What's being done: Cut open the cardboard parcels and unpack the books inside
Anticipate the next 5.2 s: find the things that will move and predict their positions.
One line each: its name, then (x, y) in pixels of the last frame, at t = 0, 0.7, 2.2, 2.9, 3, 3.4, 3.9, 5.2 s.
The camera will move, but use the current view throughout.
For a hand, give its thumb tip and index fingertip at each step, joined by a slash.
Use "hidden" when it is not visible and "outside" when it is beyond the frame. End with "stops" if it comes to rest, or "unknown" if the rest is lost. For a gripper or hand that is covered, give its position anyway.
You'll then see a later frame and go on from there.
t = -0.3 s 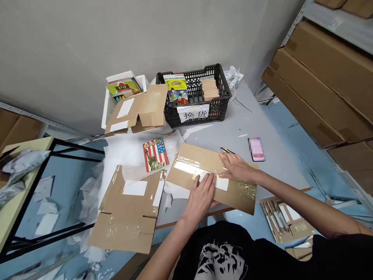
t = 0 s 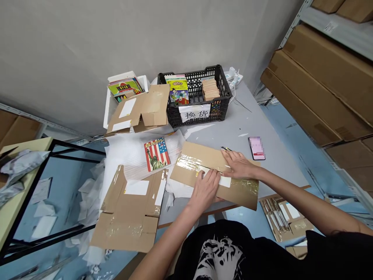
brown cardboard box: (213, 175) (215, 175) (212, 181) (220, 182) (221, 182) (220, 177) (213, 173) (228, 180)
green book with white foam wrapping: hidden hidden (227, 188) (227, 188) (227, 188) (227, 188) (243, 188) (103, 169)
left hand: (225, 197)/(220, 174) (226, 198)/(220, 175) (205, 224)/(212, 214) (193, 166)/(194, 152) (181, 161)/(184, 146) (207, 164)/(209, 159) (244, 174)/(239, 173) (103, 192)/(111, 189)
right hand: (221, 173)/(220, 151) (223, 170)/(221, 157) (233, 135)/(235, 138) (242, 203)/(247, 200) (254, 201)/(260, 201) (264, 186)/(269, 170) (261, 184)/(266, 168) (271, 170)/(281, 158)

